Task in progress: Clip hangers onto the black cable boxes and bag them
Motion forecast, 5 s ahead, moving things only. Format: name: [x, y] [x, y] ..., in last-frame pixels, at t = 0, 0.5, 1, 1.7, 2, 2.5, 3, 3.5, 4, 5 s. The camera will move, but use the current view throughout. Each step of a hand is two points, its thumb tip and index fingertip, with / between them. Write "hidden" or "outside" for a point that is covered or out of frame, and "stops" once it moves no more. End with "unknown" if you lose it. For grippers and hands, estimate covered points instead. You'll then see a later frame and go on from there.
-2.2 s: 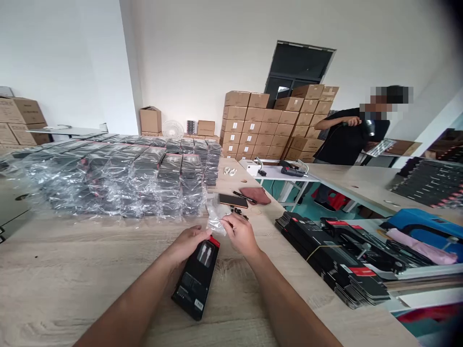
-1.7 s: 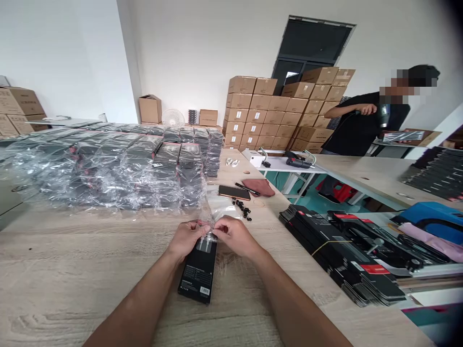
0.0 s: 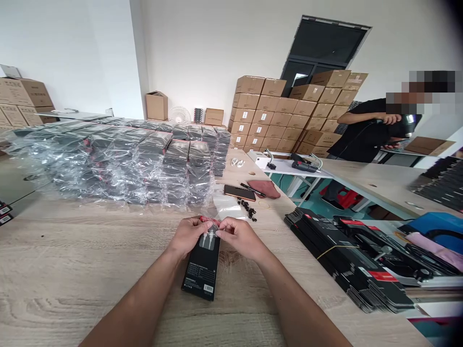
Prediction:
black cable box: [203, 262] [201, 258] [202, 273] [205, 261] [208, 265] [205, 259] [206, 261] [205, 259] [204, 264] [205, 253]
clear plastic bag: [211, 217] [221, 214] [225, 212] [223, 210] [225, 212] [221, 209] [222, 209] [222, 208] [225, 211] [221, 204]
left hand: [213, 222]/[209, 229] [211, 225]/[209, 229] [215, 241]/[213, 228] [216, 231]/[211, 218] [219, 236]/[213, 218] [212, 228]/[215, 214] [212, 229]/[215, 221] [212, 226]/[216, 223] [213, 231]/[218, 228] [208, 221]/[211, 215]
right hand: [218, 231]/[220, 233] [232, 220]/[229, 217] [229, 220]/[228, 222] [226, 218]/[223, 220] [226, 216]/[224, 222] [223, 219]/[217, 220] [231, 219]/[231, 224] [228, 221]/[231, 225] [225, 223]/[229, 225] [232, 221]/[231, 224]

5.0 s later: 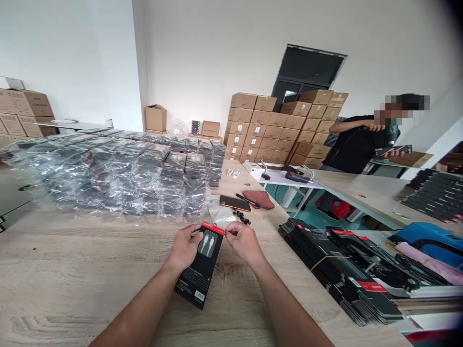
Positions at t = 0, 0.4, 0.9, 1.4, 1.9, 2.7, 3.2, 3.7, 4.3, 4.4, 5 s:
black cable box: [200, 265] [204, 259] [209, 243] [211, 244] [227, 235] [195, 150] [196, 159] stops
clear plastic bag: [216, 215] [214, 209] [213, 216] [212, 237] [225, 244] [194, 159] [196, 163] stops
black cable box: hidden hidden hidden hidden hidden hidden hidden outside [102, 247] [135, 250] [188, 253]
clear plastic bag: hidden hidden hidden hidden hidden hidden [215, 220] [216, 216] [222, 217] [222, 218] [240, 235]
left hand: [203, 232]/[206, 225] [202, 226]/[203, 221] [205, 236]/[202, 229] [206, 258]/[207, 242] [219, 270]/[222, 256] [194, 217]/[201, 230] [201, 239]/[195, 244] outside [90, 247]/[117, 225] [123, 251]/[154, 225] [179, 220]/[203, 235]
right hand: [227, 232]/[226, 235] [225, 228]/[224, 232] [219, 239]/[220, 228] [215, 264]/[210, 250] [238, 216]/[233, 215] [198, 150]/[203, 161] [216, 196]/[218, 203] [200, 237]/[201, 240] [222, 220]/[220, 224] [230, 217]/[226, 220] [246, 214]/[240, 218]

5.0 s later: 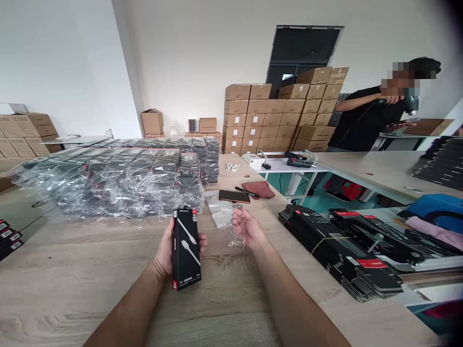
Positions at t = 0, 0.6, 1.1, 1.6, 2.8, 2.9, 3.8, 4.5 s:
black cable box: [186, 248] [189, 258] [190, 271] [188, 281] [193, 275] [194, 275] [201, 273] [199, 261]
clear plastic bag: [237, 227] [239, 226] [237, 209] [208, 229] [208, 222] [210, 221] [211, 226] [207, 224]
left hand: [175, 218]/[199, 230] [191, 226]/[196, 228] [197, 238]/[201, 230] [192, 232]/[208, 243] [198, 229]/[202, 251] [197, 228]/[203, 249] [210, 240]/[209, 243] [202, 227]/[201, 238]
right hand: [242, 205]/[236, 211] [238, 214]/[236, 206] [231, 209]/[226, 206] [217, 223]/[207, 222] [214, 217]/[216, 224] [217, 213]/[219, 217] [217, 215]/[220, 221] [208, 229]/[208, 225]

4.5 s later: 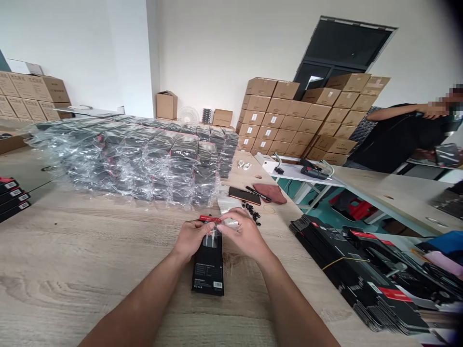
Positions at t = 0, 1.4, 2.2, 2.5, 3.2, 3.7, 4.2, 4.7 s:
black cable box: [208, 256] [209, 272] [209, 266] [210, 262] [208, 265] [208, 267] [209, 257] [212, 247]
clear plastic bag: [221, 221] [243, 193] [227, 216] [225, 213] [226, 214] [227, 214] [226, 209] [221, 200]
left hand: [216, 222]/[212, 233] [216, 243]/[216, 221] [220, 240]/[211, 218] [217, 236]/[215, 219] [216, 236]/[222, 224] [217, 240]/[221, 230] [214, 230]/[216, 220] [212, 221]/[211, 213]
right hand: [221, 225]/[221, 222] [252, 198]/[247, 195] [228, 221]/[226, 223] [227, 222]/[225, 224] [226, 227]/[229, 223] [234, 223]/[235, 224] [237, 228]/[235, 231] [233, 219]/[232, 224]

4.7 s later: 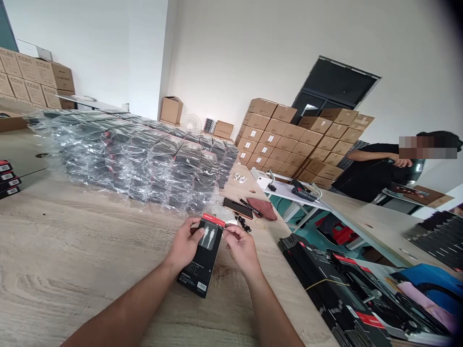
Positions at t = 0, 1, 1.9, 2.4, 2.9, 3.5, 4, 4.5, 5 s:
black cable box: [202, 255] [216, 244] [235, 190] [223, 172] [213, 158] stops
clear plastic bag: [216, 209] [218, 238] [233, 202] [221, 180] [212, 163] stops
black cable box: hidden hidden hidden hidden outside [195, 269] [192, 271] [197, 271] [198, 279]
left hand: [206, 229]/[205, 221] [205, 262]/[206, 251] [233, 207]/[229, 216] [121, 212]/[120, 216] outside [203, 229]/[211, 246] [208, 233]/[221, 250] [206, 239]/[208, 224] [204, 248]/[210, 231]
right hand: [226, 230]/[225, 235] [214, 265]/[209, 242] [246, 199]/[237, 199] unknown

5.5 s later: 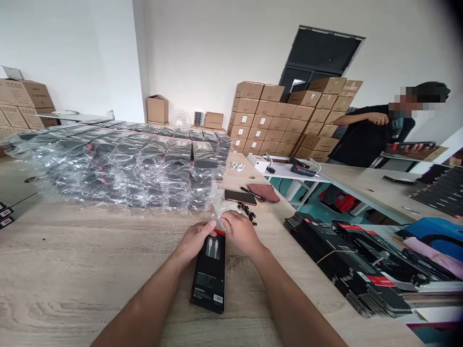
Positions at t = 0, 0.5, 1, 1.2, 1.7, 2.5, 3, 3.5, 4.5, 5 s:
black cable box: [210, 271] [209, 270] [207, 267] [207, 267] [205, 264] [207, 280] [205, 274] [206, 267] [217, 240] [217, 235]
clear plastic bag: [219, 210] [215, 218] [214, 216] [213, 216] [222, 214] [226, 219] [221, 218] [223, 212] [226, 201] [220, 221]
left hand: [214, 223]/[218, 237] [217, 232]/[217, 232] [215, 234]/[211, 239] [215, 233]/[211, 237] [213, 232]/[211, 236] [219, 246]/[214, 227] [215, 239]/[210, 225] [211, 232]/[213, 227] [213, 222]/[208, 212] unknown
right hand: [223, 219]/[222, 223] [221, 236]/[222, 236] [225, 229]/[224, 233] [217, 235]/[216, 236] [228, 229]/[224, 225] [225, 231]/[225, 234] [225, 226]/[222, 230] [231, 224]/[231, 227] [231, 224]/[235, 217] [222, 243]/[217, 229]

